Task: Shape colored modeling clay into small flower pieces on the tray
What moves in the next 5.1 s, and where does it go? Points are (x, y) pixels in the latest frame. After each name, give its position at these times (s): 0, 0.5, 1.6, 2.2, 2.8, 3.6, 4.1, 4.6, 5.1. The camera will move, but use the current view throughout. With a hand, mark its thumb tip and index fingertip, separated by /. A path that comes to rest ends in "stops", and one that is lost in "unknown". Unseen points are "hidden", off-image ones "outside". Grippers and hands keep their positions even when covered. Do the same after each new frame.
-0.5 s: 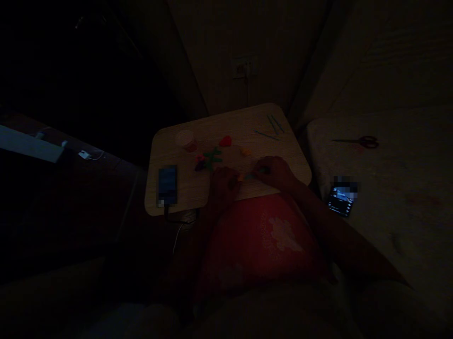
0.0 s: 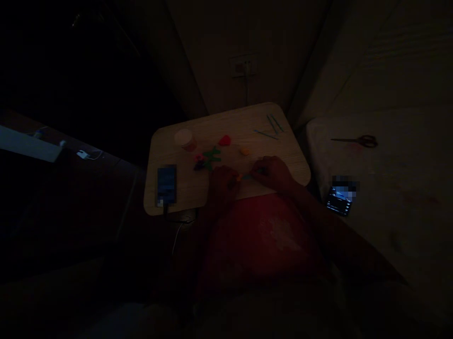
light blue plastic sculpting tool: (248, 175) (249, 173) (248, 168) (260, 154) (270, 152) (256, 159) stops
small orange clay piece: (239, 179) (239, 177) (231, 173) (223, 172) (220, 172) (234, 175) stops
left hand: (239, 180)/(238, 177) (238, 179)/(237, 177) (231, 175)/(229, 173) (226, 172)/(224, 171) (222, 173)/(220, 170) (236, 175)/(236, 173) (195, 174)/(179, 168) (221, 175)/(216, 164) (243, 180)/(246, 170)
right hand: (250, 172)/(252, 173) (252, 172)/(255, 173) (253, 166)/(253, 168) (267, 156)/(265, 164) (276, 153)/(273, 162) (263, 161)/(263, 167) stops

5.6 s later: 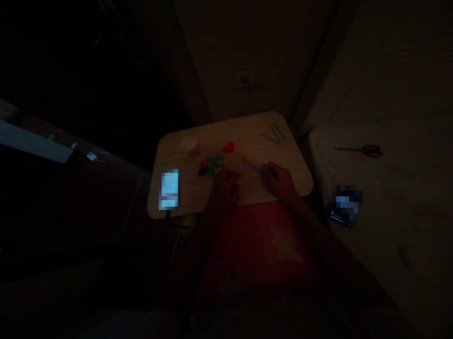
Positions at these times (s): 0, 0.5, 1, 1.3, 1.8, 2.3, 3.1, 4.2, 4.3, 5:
light blue plastic sculpting tool: (257, 168) (247, 179) (240, 182) (242, 181) (246, 176) (245, 179) hidden hidden hidden (248, 177)
right hand: (264, 169)/(262, 175) (253, 177)/(256, 183) (247, 177)/(250, 182) (247, 176)/(250, 181) (252, 181)/(251, 180) (249, 186)/(246, 182) (247, 188)/(243, 186) (247, 187)/(244, 185) (246, 187)/(243, 185) (251, 184)/(250, 182)

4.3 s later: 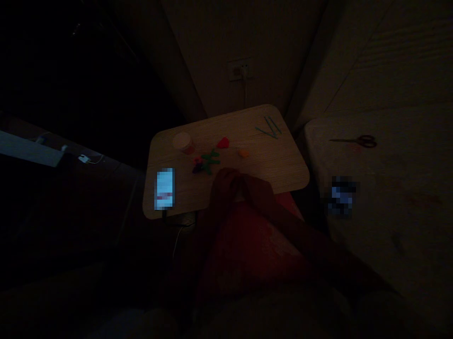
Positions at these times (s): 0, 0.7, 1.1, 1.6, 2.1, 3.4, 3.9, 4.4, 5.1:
right hand: (242, 183)/(240, 181) (247, 179)/(246, 177) (249, 177)/(246, 174) (252, 175)/(249, 170) (253, 176)/(249, 172) (255, 168)/(256, 173) (254, 174)/(250, 174) (248, 174)/(247, 175) (247, 174)/(245, 175)

